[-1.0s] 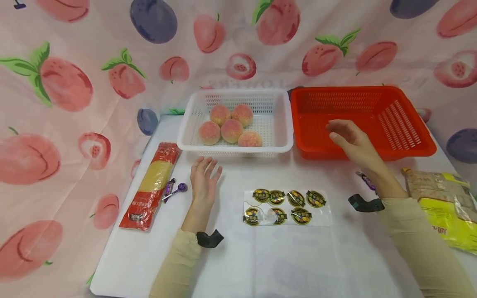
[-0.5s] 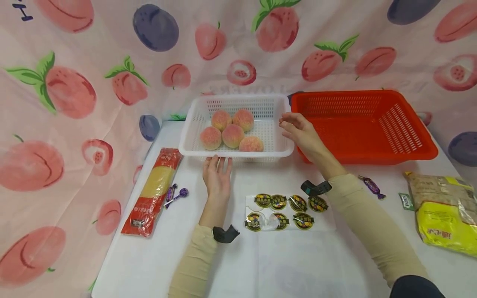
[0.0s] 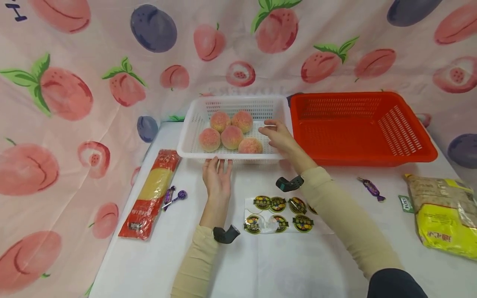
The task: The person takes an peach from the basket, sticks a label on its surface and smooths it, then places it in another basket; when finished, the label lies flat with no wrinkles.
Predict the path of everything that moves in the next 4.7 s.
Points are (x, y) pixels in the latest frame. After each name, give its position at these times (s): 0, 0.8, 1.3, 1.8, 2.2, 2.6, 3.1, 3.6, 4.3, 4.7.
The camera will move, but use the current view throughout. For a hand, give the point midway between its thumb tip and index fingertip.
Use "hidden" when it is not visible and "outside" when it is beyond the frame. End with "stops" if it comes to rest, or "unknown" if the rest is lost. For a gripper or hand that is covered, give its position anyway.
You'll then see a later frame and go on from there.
pink peach: (250, 147) (249, 148) (250, 148) (253, 139) (265, 140) (285, 164) (278, 181) (277, 175) stops
left hand: (217, 154) (217, 155) (216, 155) (217, 156) (217, 155) (218, 155) (257, 179) (252, 197) stops
right hand: (263, 125) (252, 140) (251, 143) (256, 132) (270, 131) (290, 157) (279, 172) (281, 163) (291, 166) (304, 189)

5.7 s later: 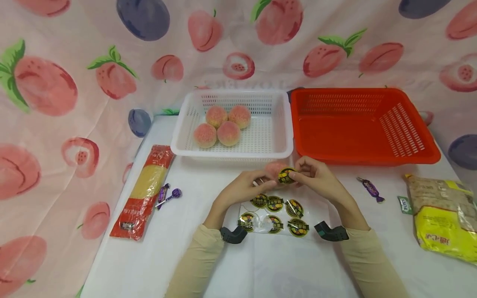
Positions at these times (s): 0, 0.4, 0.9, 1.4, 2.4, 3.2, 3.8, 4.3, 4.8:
pink peach: (277, 171) (277, 171) (278, 173) (279, 174) (279, 176) (283, 181) (280, 181) (281, 181) (296, 179)
black and yellow oval sticker: (287, 175) (281, 176) (278, 178) (281, 178) (282, 181) (287, 184) (284, 184) (284, 185) (298, 182)
left hand: (275, 184) (275, 179) (271, 175) (271, 174) (272, 177) (271, 173) (274, 169) (283, 176) (297, 173)
right hand: (295, 175) (290, 178) (282, 171) (282, 170) (283, 166) (283, 179) (364, 163) unknown

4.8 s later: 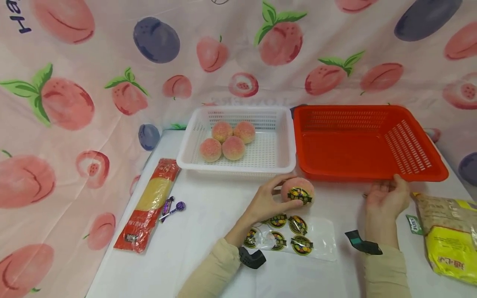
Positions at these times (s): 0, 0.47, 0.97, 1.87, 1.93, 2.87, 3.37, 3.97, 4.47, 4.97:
pink peach: (297, 193) (324, 138) (351, 128) (356, 135) (355, 135) (349, 136) stops
black and yellow oval sticker: (300, 196) (327, 136) (358, 125) (362, 130) (360, 131) stops
left hand: (299, 187) (325, 131) (353, 120) (359, 127) (357, 128) (345, 125) (279, 177) (236, 170) (240, 171) (240, 171)

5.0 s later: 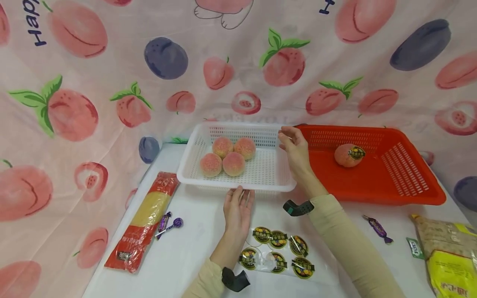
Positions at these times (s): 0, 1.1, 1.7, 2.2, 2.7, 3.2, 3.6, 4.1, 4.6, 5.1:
pink peach: (244, 149) (245, 148) (247, 141) (261, 135) (286, 171) (289, 210) stops
left hand: (241, 186) (241, 186) (241, 186) (241, 186) (242, 185) (241, 185) (241, 185) (254, 214) (251, 232) (250, 235)
right hand: (281, 131) (243, 139) (248, 130) (264, 123) (291, 156) (292, 198) (289, 199) (290, 197) (307, 220) (300, 244)

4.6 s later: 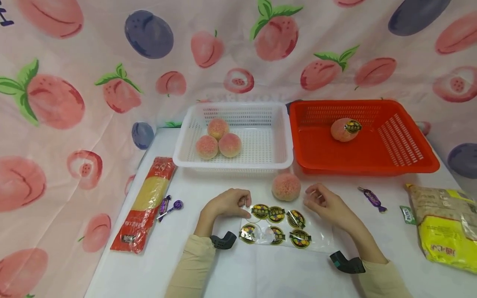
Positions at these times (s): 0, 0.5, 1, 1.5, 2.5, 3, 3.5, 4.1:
black and yellow oval sticker: (296, 219) (298, 218) (307, 204) (294, 195) (288, 191) stops
left hand: (250, 212) (250, 215) (254, 212) (290, 197) (284, 181) stops
right hand: (304, 198) (298, 220) (306, 210) (295, 201) (299, 192) (299, 195) (298, 198) (299, 193)

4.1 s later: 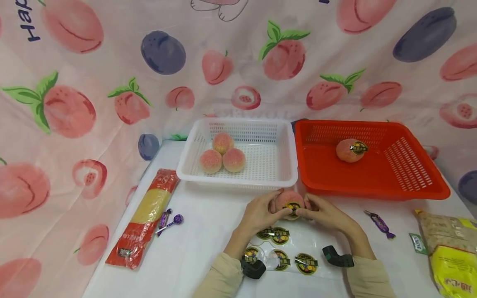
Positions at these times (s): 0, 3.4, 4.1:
pink peach: (290, 204) (320, 134) (325, 139)
black and yellow oval sticker: (292, 210) (328, 133) (333, 138)
left hand: (288, 201) (321, 127) (327, 134)
right hand: (304, 211) (406, 192) (408, 191)

